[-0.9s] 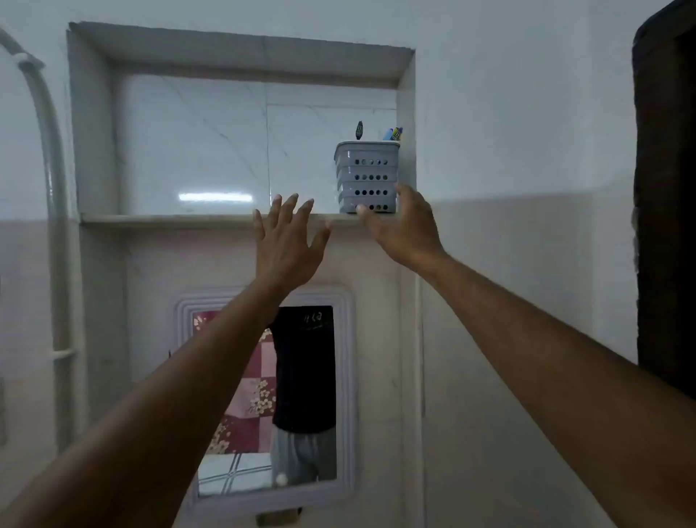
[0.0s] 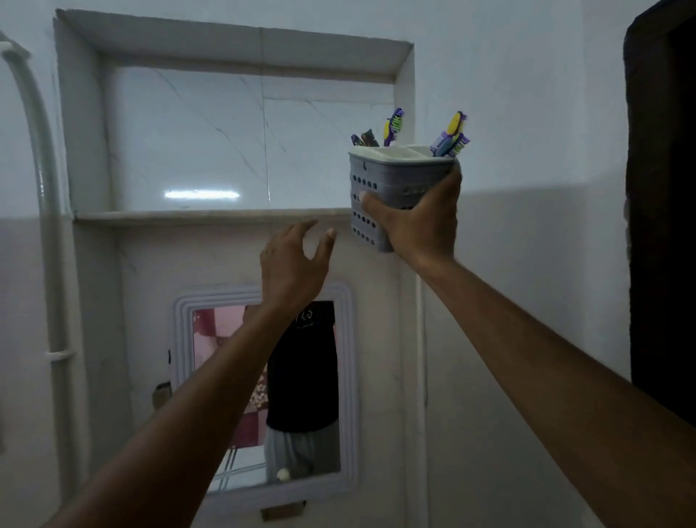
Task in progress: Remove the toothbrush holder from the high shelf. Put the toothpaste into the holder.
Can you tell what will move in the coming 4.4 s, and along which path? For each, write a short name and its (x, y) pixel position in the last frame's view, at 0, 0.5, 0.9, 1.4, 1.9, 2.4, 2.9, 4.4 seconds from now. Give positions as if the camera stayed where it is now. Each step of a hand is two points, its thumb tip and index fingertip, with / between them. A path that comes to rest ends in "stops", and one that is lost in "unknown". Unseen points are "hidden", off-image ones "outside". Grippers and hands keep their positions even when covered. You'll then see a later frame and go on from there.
gray perforated toothbrush holder: (400, 196) (423, 430) outside outside outside outside outside outside
left hand: (332, 229)/(313, 217) (346, 443)/(320, 420) outside outside outside outside outside outside
right hand: (360, 193)/(448, 158) (396, 428)/(451, 380) outside outside outside outside outside outside

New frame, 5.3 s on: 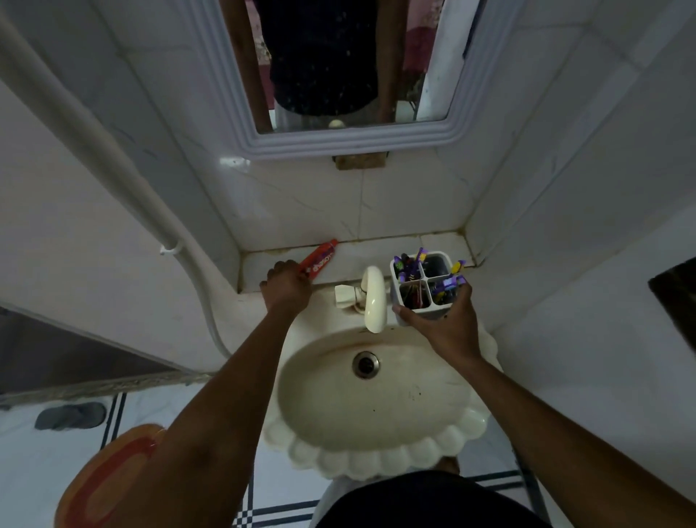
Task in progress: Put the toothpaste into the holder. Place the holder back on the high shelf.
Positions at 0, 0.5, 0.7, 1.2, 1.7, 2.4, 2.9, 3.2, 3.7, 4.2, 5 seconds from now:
gray perforated toothbrush holder: (422, 284) (416, 282) (420, 282) (423, 285) (421, 288) (464, 260) outside hidden hidden hidden hidden
red toothpaste tube with white cap: (413, 295) (404, 294) (410, 295) (412, 298) (411, 298) (453, 250) outside hidden hidden hidden hidden
red Closeup toothpaste tube with red cap: (313, 262) (370, 215) (419, 227) (434, 262) (433, 266) (476, 212) outside hidden hidden hidden hidden
left hand: (304, 274)/(297, 273) (358, 204)/(358, 212) (405, 211)/(401, 218) (425, 239)/(416, 236) (424, 243)/(418, 260) (401, 235)/(373, 213) outside unknown
right hand: (395, 309)/(446, 277) (387, 308)/(435, 275) (391, 307)/(439, 276) (394, 313)/(443, 276) (390, 314)/(443, 284) (437, 273)/(496, 237) outside unknown

